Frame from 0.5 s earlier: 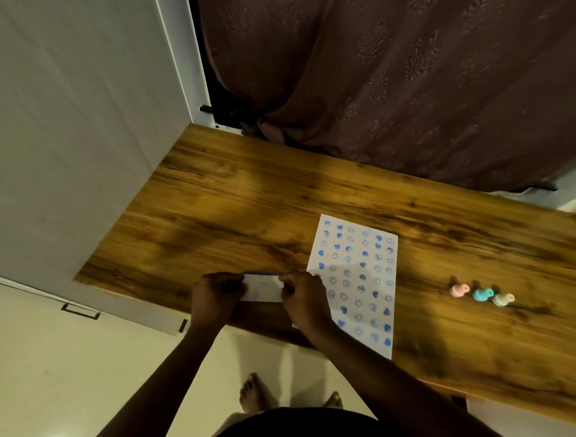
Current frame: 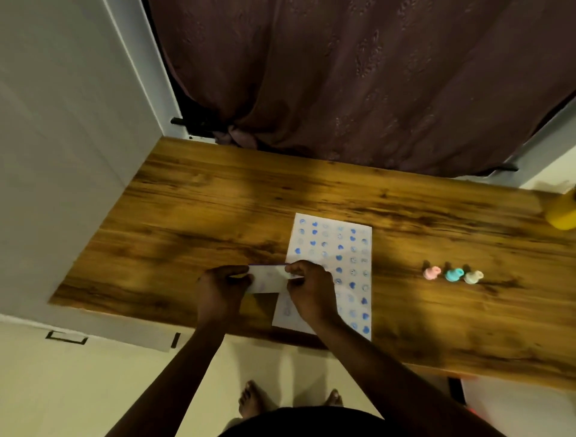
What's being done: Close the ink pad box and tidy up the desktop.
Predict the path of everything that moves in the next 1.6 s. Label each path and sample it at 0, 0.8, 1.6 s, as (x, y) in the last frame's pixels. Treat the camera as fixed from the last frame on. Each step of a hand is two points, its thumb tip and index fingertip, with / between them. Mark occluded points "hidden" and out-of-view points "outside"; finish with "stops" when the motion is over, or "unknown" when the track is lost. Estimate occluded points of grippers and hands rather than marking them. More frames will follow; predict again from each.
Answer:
white ink pad box: (268, 278) (447, 307) (456, 309)
left hand: (254, 279)/(247, 272) (431, 301)/(432, 299) (436, 288)/(427, 285)
right hand: (292, 280)/(289, 267) (473, 317)/(472, 310) (480, 308)/(483, 298)

